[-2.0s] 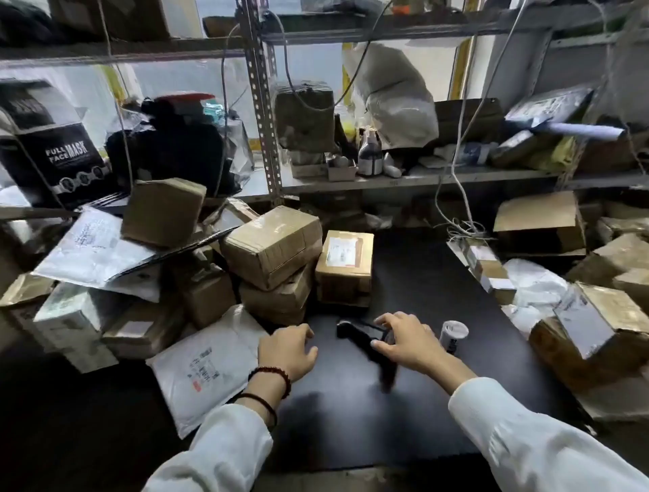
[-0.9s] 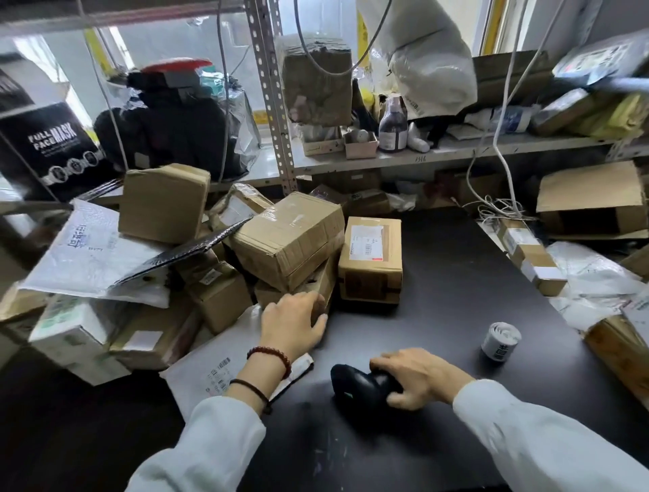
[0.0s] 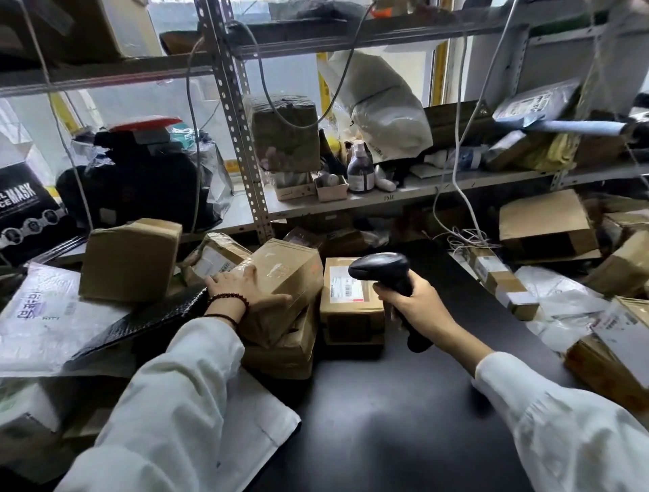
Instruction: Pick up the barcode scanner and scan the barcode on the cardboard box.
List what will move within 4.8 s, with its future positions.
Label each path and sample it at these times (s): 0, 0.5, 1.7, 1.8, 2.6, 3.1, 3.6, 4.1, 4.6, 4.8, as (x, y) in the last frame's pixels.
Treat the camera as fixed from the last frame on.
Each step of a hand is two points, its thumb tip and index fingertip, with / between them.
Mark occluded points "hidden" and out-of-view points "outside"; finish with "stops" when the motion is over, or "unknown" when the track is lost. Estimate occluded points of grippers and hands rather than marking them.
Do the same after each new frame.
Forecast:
black barcode scanner: (392, 284) (390, 294) (380, 299) (376, 295) (397, 320) (407, 325) (413, 332) (424, 338) (434, 345) (435, 346)
worn taped cardboard box: (280, 286) (280, 290) (276, 277) (272, 257) (298, 267) (295, 268) (289, 270) (288, 275) (289, 279) (287, 281)
left hand: (290, 295)/(251, 268) (279, 283)/(258, 281) (281, 273)/(242, 249) (272, 257)/(230, 249) (302, 273)/(261, 263) (299, 275)/(259, 266) (294, 281)/(252, 276) (295, 289)/(254, 281) (299, 293)/(256, 282) (299, 297)/(255, 285)
right hand: (374, 287)/(380, 282) (373, 295)/(378, 291) (359, 298)/(364, 291) (355, 294)/(362, 292) (374, 314)/(379, 317) (382, 316)/(386, 322) (386, 319)/(385, 323) (395, 324)/(395, 324) (402, 330)/(403, 332) (403, 330)/(404, 332)

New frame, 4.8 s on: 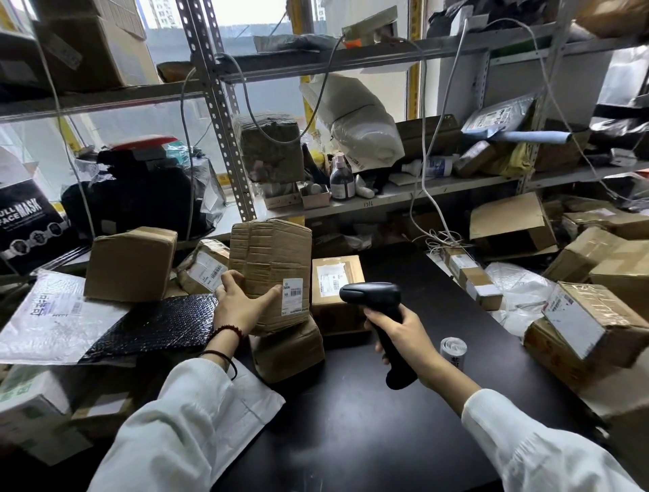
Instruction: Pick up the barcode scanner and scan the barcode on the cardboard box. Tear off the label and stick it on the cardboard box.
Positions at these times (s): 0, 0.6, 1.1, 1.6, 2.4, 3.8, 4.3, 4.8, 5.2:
black barcode scanner: (382, 314) (384, 320) (399, 359) (392, 385) (396, 382) (405, 394) stops
worn taped cardboard box: (270, 274) (286, 301) (324, 397) (322, 392) (332, 364) (338, 359) stops
roll of white labels: (452, 353) (452, 353) (452, 353) (452, 353) (452, 353) (425, 331) (418, 338) (422, 342) (426, 349)
left hand: (280, 287)/(242, 278) (281, 310)/(244, 307) (312, 395)/(285, 400) (313, 388)/(293, 386) (327, 354)/(313, 327) (418, 343)/(412, 313) (415, 344)/(413, 328) (412, 338)/(412, 323) (417, 349)/(412, 335)
right hand: (364, 308)/(367, 312) (367, 315)/(372, 311) (384, 354)/(392, 351) (378, 377)/(392, 377) (387, 350)/(400, 373) (418, 345)/(424, 321) (415, 360)/(423, 325) (414, 359)/(419, 331) (410, 368)/(414, 338)

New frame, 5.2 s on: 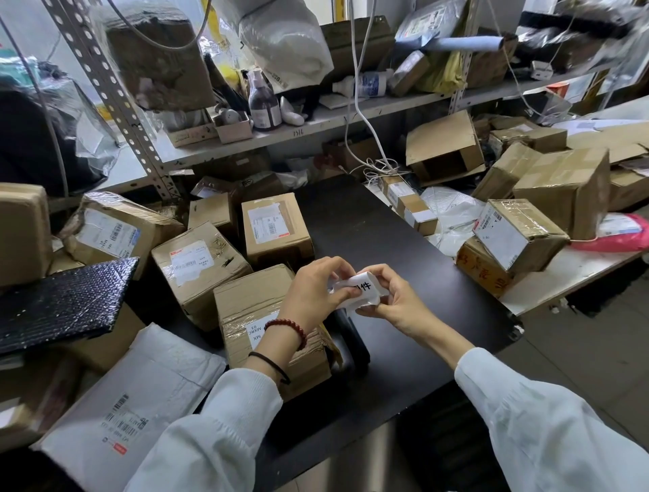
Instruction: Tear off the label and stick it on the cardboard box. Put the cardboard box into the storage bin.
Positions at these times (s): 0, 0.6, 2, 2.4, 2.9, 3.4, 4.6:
worn taped cardboard box: (264, 327) (264, 327) (264, 327) (264, 327) (264, 327) (256, 329) (206, 485)
roll of white labels: (369, 288) (370, 282) (390, 278) (398, 299) stops
white sticker with black characters: (357, 287) (359, 277) (354, 272) (326, 287) (272, 293) (262, 292) (236, 406)
left hand: (360, 289)/(353, 275) (360, 279)/(353, 269) (351, 270)/(346, 267) (324, 285)/(321, 276) (277, 285)/(268, 276) (253, 308)/(224, 290) (230, 438)/(201, 412)
right hand: (354, 308)/(356, 278) (362, 298)/(359, 265) (375, 288)/(394, 272) (381, 308)/(409, 283) (276, 290)/(290, 263) (264, 288)/(279, 257) (266, 428)/(292, 388)

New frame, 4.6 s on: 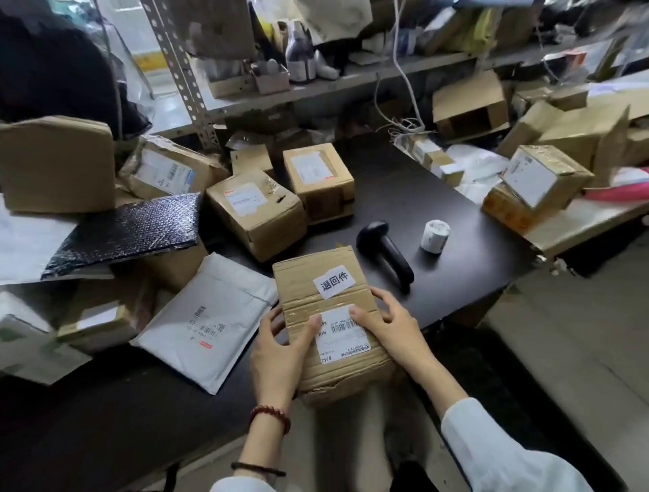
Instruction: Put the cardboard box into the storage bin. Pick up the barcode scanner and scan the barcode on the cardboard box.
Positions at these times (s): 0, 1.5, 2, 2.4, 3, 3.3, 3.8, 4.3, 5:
black barcode scanner: (383, 251) (383, 251) (383, 251) (383, 251) (383, 251) (383, 251) (383, 251) (375, 239) (366, 216)
worn taped cardboard box: (331, 321) (627, 456) (550, 476) (558, 472) (585, 466) (585, 466) hidden hidden hidden
white sticker with black characters: (334, 281) outside (572, 475) (577, 471) outside hidden hidden hidden hidden
left hand: (320, 315)/(286, 304) (621, 473)/(626, 424) (540, 483)/(549, 460) (545, 477)/(554, 457) (615, 370)/(603, 359) (578, 306)/(563, 295) (348, 272)/(341, 266) (321, 228)/(314, 224) (350, 165)/(298, 166)
right hand: (348, 309)/(360, 287) (625, 460)/outside (545, 472)/(576, 481) (551, 470)/(581, 478) outside (620, 353)/(624, 352) (399, 278)/(407, 263) (371, 243)/(390, 227) (364, 219)/(378, 206)

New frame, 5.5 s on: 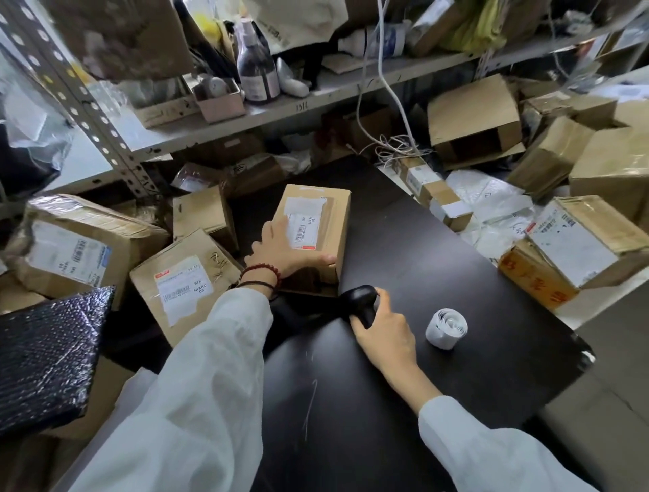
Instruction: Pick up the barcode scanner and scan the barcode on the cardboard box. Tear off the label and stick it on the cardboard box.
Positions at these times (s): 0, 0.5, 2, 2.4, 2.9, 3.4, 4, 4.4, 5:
black barcode scanner: (359, 305) (385, 265) (422, 303) (403, 341) (410, 363) stops
small cardboard box with red-marked shipping label: (312, 236) (327, 238) (327, 265) (327, 284) stops
roll of white labels: (446, 329) (446, 329) (446, 329) (446, 329) (446, 333) (435, 336) (463, 303) (454, 306) (449, 312)
left hand: (337, 258)/(288, 216) (337, 266)/(290, 210) (352, 284)/(316, 243) (354, 301)/(313, 264) (364, 296)/(346, 268) (407, 314)/(402, 296) (444, 294)/(437, 276) (437, 305)/(443, 283) (437, 304)/(437, 287)
right hand: (353, 312)/(375, 288) (375, 273)/(399, 240) (407, 309)/(432, 280) (384, 342)/(413, 315) (449, 296)/(445, 297) (419, 345)/(436, 309) (435, 318)/(481, 284) (428, 323)/(466, 284) (435, 317)/(446, 293)

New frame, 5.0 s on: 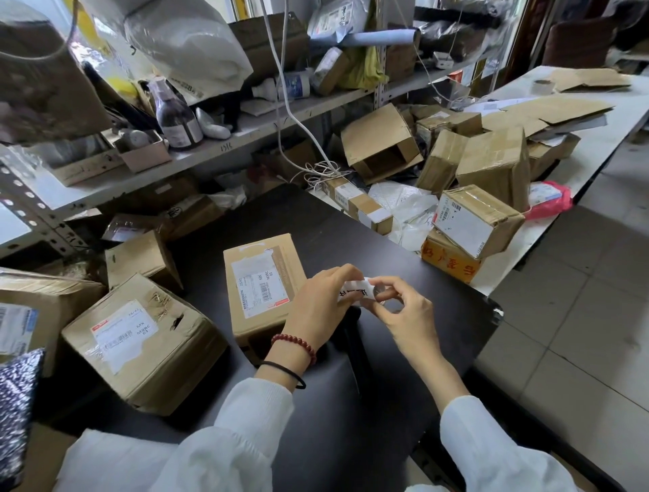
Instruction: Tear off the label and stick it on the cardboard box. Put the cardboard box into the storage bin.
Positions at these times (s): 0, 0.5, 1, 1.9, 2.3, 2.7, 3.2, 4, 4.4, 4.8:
small cardboard box with red-marked shipping label: (266, 292) (266, 292) (266, 292) (266, 292) (266, 292) (266, 292) (264, 282) (243, 310) (358, 313) outside
roll of white labels: (365, 291) (362, 293) (364, 294) (387, 300) (377, 315) stops
white sticker with black characters: (355, 290) (353, 292) (355, 293) (340, 296) (320, 301) (269, 270) (256, 259) (239, 272) (365, 252) outside
left hand: (362, 291)/(359, 277) (358, 296)/(357, 284) (358, 297)/(355, 289) (339, 284)/(332, 281) (316, 291)/(313, 288) (266, 269)/(253, 256) (262, 276)/(223, 264) (238, 309)/(195, 303) (353, 318)/(306, 272) outside/(613, 322)
right hand: (365, 304)/(370, 281) (357, 308)/(368, 284) (356, 306)/(368, 280) (383, 297)/(402, 293) (334, 286)/(340, 280) (283, 262)/(286, 264) (259, 254)/(270, 246) (253, 299)/(276, 280) (379, 299)/(418, 268) outside

